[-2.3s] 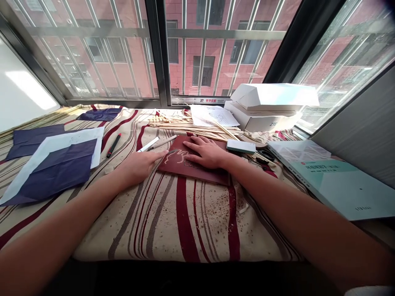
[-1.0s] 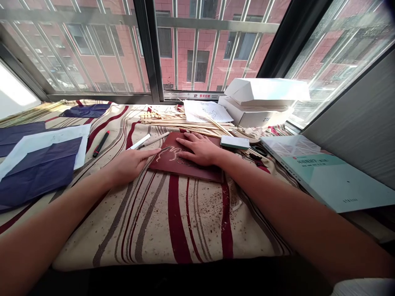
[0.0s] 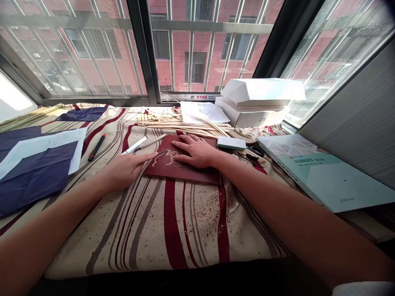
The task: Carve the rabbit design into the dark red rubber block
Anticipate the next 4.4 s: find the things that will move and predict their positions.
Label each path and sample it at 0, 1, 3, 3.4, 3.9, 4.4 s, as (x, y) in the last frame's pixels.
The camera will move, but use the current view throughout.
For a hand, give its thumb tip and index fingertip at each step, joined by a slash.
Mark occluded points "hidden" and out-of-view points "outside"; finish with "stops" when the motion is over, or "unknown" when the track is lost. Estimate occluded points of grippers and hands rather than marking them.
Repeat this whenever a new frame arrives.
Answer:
black-handled carving knife: (158, 155) (159, 154) (152, 160) (151, 160) stops
left hand: (147, 163)/(158, 154) (145, 165)/(156, 155) (140, 167)/(150, 158) (137, 168)/(148, 159) stops

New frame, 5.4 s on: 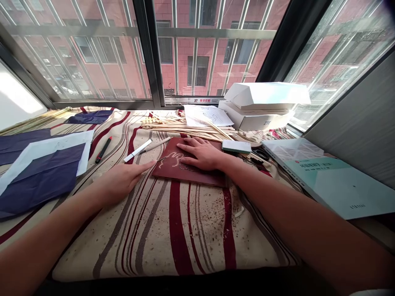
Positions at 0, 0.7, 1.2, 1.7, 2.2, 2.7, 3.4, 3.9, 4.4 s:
left hand: (141, 172)/(153, 162) (142, 170)/(154, 161) (143, 170)/(153, 160) (145, 171)/(156, 162) (142, 169)/(152, 161) (148, 166)/(160, 158) (142, 175)/(152, 164) (135, 192)/(154, 168) (150, 191)/(155, 168)

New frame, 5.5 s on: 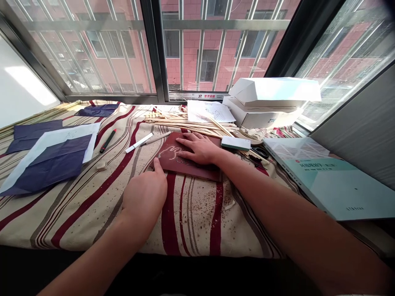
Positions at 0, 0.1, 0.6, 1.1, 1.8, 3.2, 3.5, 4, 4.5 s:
black-handled carving knife: hidden hidden hidden (157, 155) (157, 157) (148, 160) (148, 140) (143, 161) (143, 161)
wooden-handled carving chisel: (157, 138) (157, 138) (157, 138) (157, 138) (157, 138) (157, 138) (157, 138) (159, 140) (185, 139)
left hand: (146, 180)/(156, 159) (146, 181)/(155, 160) (144, 177)/(155, 157) (139, 171)/(153, 154) (142, 168)/(153, 154) (134, 171)/(146, 157) (141, 148)/(146, 137) (155, 143)/(154, 142) (180, 138)/(187, 140)

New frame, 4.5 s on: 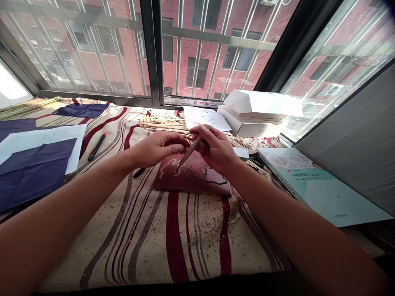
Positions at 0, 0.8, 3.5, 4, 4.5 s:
wooden-handled carving chisel: (190, 150) (183, 163) (183, 170) (186, 169) (181, 170)
left hand: (184, 148)/(189, 150) (163, 181)/(176, 167) (167, 197)/(181, 165) (166, 199)/(182, 168) unknown
right hand: (198, 124)/(191, 135) (186, 113)/(187, 141) (165, 124)/(175, 146) (174, 119)/(185, 147) (163, 121)/(176, 146)

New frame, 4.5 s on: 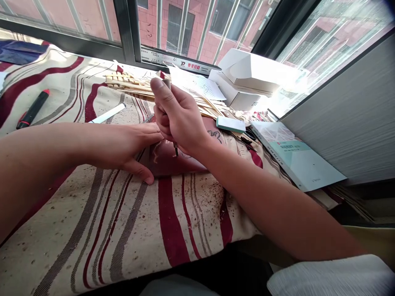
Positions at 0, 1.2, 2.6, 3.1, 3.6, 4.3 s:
right hand: (143, 51)/(166, 107) (147, 45)/(174, 106) (144, 57)/(164, 109) (133, 83)/(159, 114) (153, 51)/(173, 104) (145, 56)/(165, 106)

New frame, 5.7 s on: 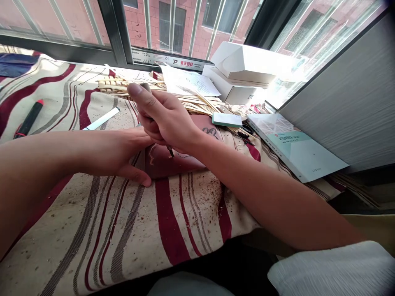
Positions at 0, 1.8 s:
left hand: (150, 179)/(165, 146) (152, 180)/(166, 158)
right hand: (115, 65)/(152, 115) (92, 96)/(137, 130)

